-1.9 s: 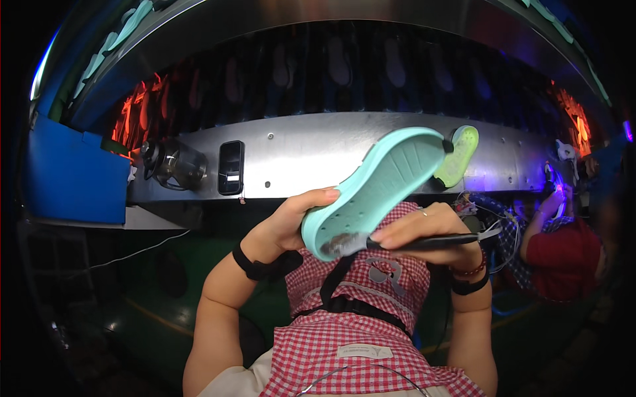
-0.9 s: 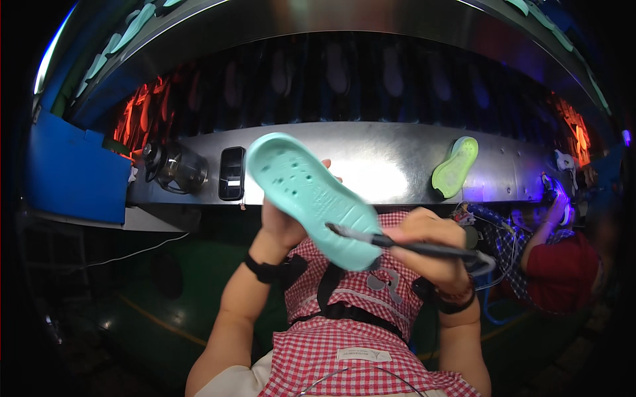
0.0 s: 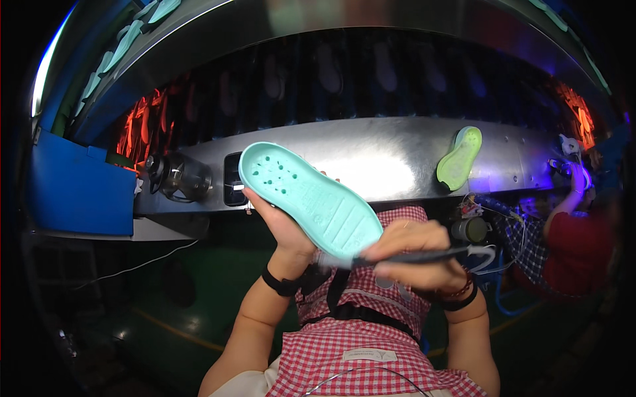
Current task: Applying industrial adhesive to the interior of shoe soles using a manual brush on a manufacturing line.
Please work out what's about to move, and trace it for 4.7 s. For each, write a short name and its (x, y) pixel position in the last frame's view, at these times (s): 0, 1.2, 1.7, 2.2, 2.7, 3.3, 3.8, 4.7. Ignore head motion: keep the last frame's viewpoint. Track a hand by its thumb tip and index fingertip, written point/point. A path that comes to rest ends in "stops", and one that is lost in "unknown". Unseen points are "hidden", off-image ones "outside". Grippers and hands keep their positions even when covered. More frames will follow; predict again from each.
black-handled glue brush with feed tube: (396, 258) (389, 236) (396, 245) (409, 243) (429, 240) (397, 197) (396, 178) (423, 199)
turquoise shoe sole: (311, 201) (331, 150) (335, 139) (382, 208) (364, 215) (370, 179) (361, 178) (342, 149)
left hand: (246, 185)/(304, 154) (280, 182)/(336, 157) (286, 164)/(335, 147) (354, 194)/(373, 202) (336, 205)/(353, 210) (339, 189)/(356, 189) (337, 186)/(350, 181) (290, 160)/(322, 148)
right hand: (376, 269)/(367, 253) (384, 245)/(377, 228) (384, 258)/(375, 242) (406, 257)/(392, 249) (423, 249)/(406, 241) (378, 202)/(372, 201) (381, 178)/(378, 180) (430, 204)/(420, 190)

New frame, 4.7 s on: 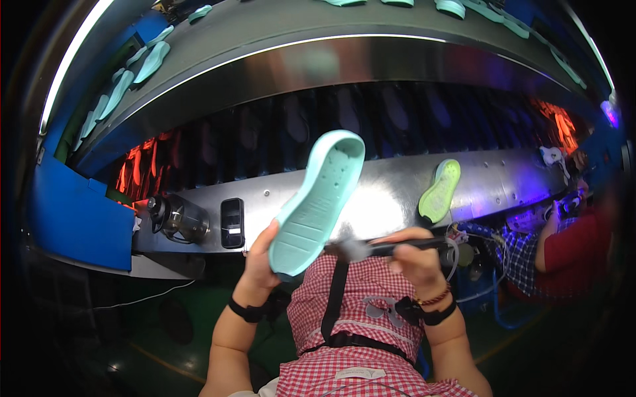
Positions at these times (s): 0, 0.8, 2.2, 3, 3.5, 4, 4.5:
black-handled glue brush with feed tube: (390, 248) (426, 220) (427, 231) (386, 232) (351, 238) (366, 250) (377, 254)
turquoise shoe sole: (318, 203) (197, 39) stops
turquoise shoe sole: hidden outside (331, 6) (339, 235) (333, 235) (338, 241) (305, 225)
left hand: (272, 218)/(299, 206) (356, 31)/(334, 11) (321, 26)/(308, 16) (298, 231)/(350, 227) (303, 229)/(335, 218) (294, 232)/(339, 219) (257, 235)/(294, 202)
right hand: (396, 252)/(386, 241) (427, 225)/(428, 214) (429, 233)/(429, 224) (387, 232)/(382, 222) (345, 243)/(343, 232) (357, 260)/(352, 247) (367, 272)/(361, 257)

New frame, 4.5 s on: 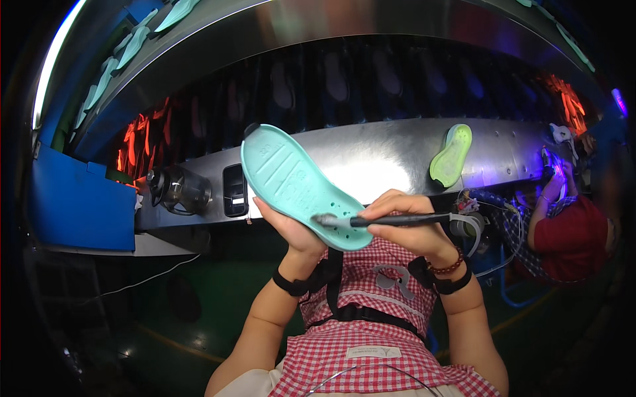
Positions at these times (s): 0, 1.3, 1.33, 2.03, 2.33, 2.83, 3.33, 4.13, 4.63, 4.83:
black-handled glue brush with feed tube: (383, 220) (396, 251) (395, 254) (410, 251) (384, 217) (384, 224) (394, 255) (385, 243) (384, 229) (382, 261)
turquoise shoe sole: (301, 189) (371, 215) (369, 220) (334, 209) (332, 209) (319, 212) (292, 199) (321, 163) (329, 149) (330, 154)
left hand: (248, 203)/(289, 165) (339, 214)/(363, 215) (343, 218)/(365, 217) (267, 207)/(309, 207) (284, 181)/(341, 175) (264, 195)/(320, 170) (225, 199)/(289, 160) (277, 191)/(329, 170) (280, 188)/(310, 158) (288, 173)/(326, 160)
right hand: (372, 241)/(365, 224) (397, 271)/(386, 261) (395, 270)/(384, 261) (403, 265)/(398, 252) (375, 223)/(371, 211) (370, 239)/(365, 223) (380, 272)/(369, 259) (383, 250)/(373, 239) (375, 244)/(363, 228) (376, 275)/(364, 262)

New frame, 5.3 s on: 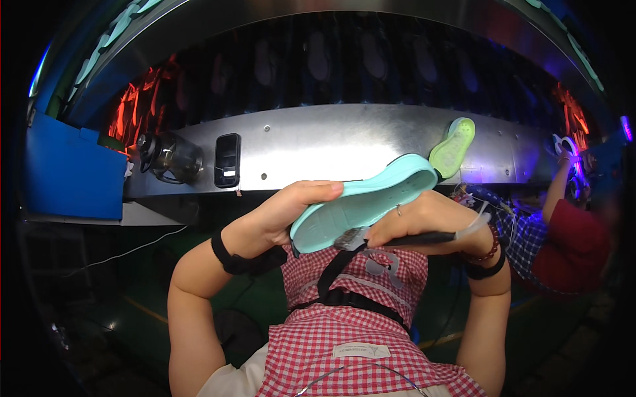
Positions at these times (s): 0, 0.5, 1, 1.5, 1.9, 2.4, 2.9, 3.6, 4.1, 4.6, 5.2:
black-handled glue brush with feed tube: (397, 239) (411, 213) (409, 173) (405, 211) (427, 175) (431, 178) (447, 178) (384, 168) (356, 178) (375, 188) (382, 218)
turquoise shoe sole: (364, 204) (346, 198) (350, 179) (334, 156) outside outside stops
turquoise shoe sole: hidden hidden hidden hidden outside outside outside (343, 187) (335, 182) (342, 185) (292, 163)
left hand: (341, 184)/(358, 191) (324, 186)/(341, 187) (321, 178)/(350, 180) (296, 160)/(323, 152) outside outside outside (290, 164)/(349, 160) (293, 163)/(330, 152) (289, 161)/(340, 147) (232, 162)/(285, 123)
right hand: (395, 250)/(379, 241) (410, 224)/(398, 213) (402, 175)/(396, 165) (404, 217)/(393, 202) (436, 179)/(428, 168) (435, 180)/(434, 167) (446, 183)/(446, 173) (383, 172)/(378, 160) (343, 184)/(340, 168) (361, 199)/(355, 184) (372, 231)/(365, 214)

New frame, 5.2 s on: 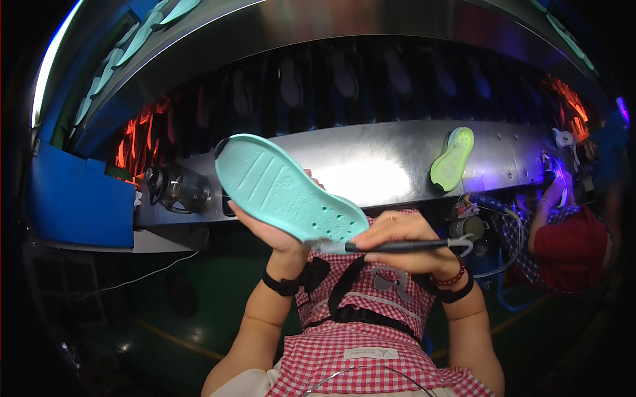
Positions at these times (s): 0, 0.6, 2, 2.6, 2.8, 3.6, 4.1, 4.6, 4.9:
black-handled glue brush with feed tube: (378, 246) (382, 227) (407, 252) (362, 240) (380, 271) (380, 237) (366, 254) (373, 263) (378, 265)
turquoise shoe sole: (288, 197) (287, 176) (337, 213) (319, 204) (302, 206) (288, 189) (312, 161) (320, 152) (366, 200)
left hand: (230, 200)/(278, 158) (234, 195)/(286, 152) (281, 209)/(318, 206) (270, 187)/(326, 172) (244, 193)/(298, 168) (224, 179)/(285, 153) (268, 194)/(321, 169) (270, 183)/(310, 159) (320, 195)/(352, 195)
right hand: (368, 259)/(360, 244) (385, 234)/(377, 219) (397, 263)/(391, 253) (354, 241)/(351, 229) (372, 279)/(365, 269) (381, 244)/(371, 230) (359, 261)/(349, 247) (365, 277)/(357, 263) (377, 273)/(366, 266)

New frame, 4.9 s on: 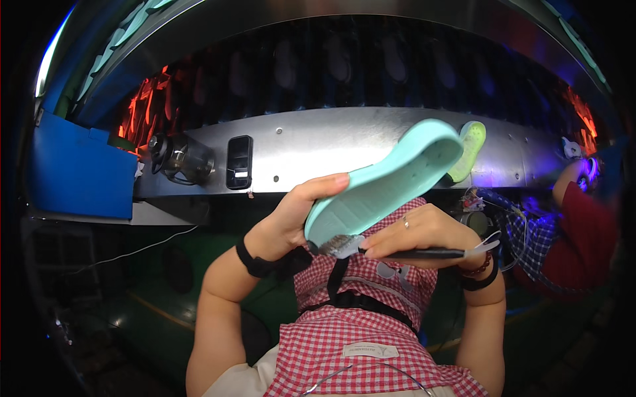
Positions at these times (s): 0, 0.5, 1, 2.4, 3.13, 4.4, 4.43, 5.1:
black-handled glue brush with feed tube: (394, 252) (412, 245) (416, 228) (433, 189) (440, 201) (397, 159) (396, 157) (408, 173)
turquoise shoe sole: (385, 185) (370, 212) (354, 197) outside outside stops
turquoise shoe sole: hidden hidden hidden outside outside (363, 190) stops
left hand: (338, 174)/(371, 178) (347, 193)/(364, 199) (327, 189)/(352, 191) outside outside (324, 168)/(376, 168) (325, 169)/(374, 168) (319, 169)/(369, 163)
right hand: (392, 261)/(382, 253) (415, 248)/(400, 247) (410, 241)/(396, 224) (442, 192)/(436, 182) (435, 206)/(438, 193) (392, 161)/(389, 151) (390, 158)/(387, 149) (396, 177)/(389, 166)

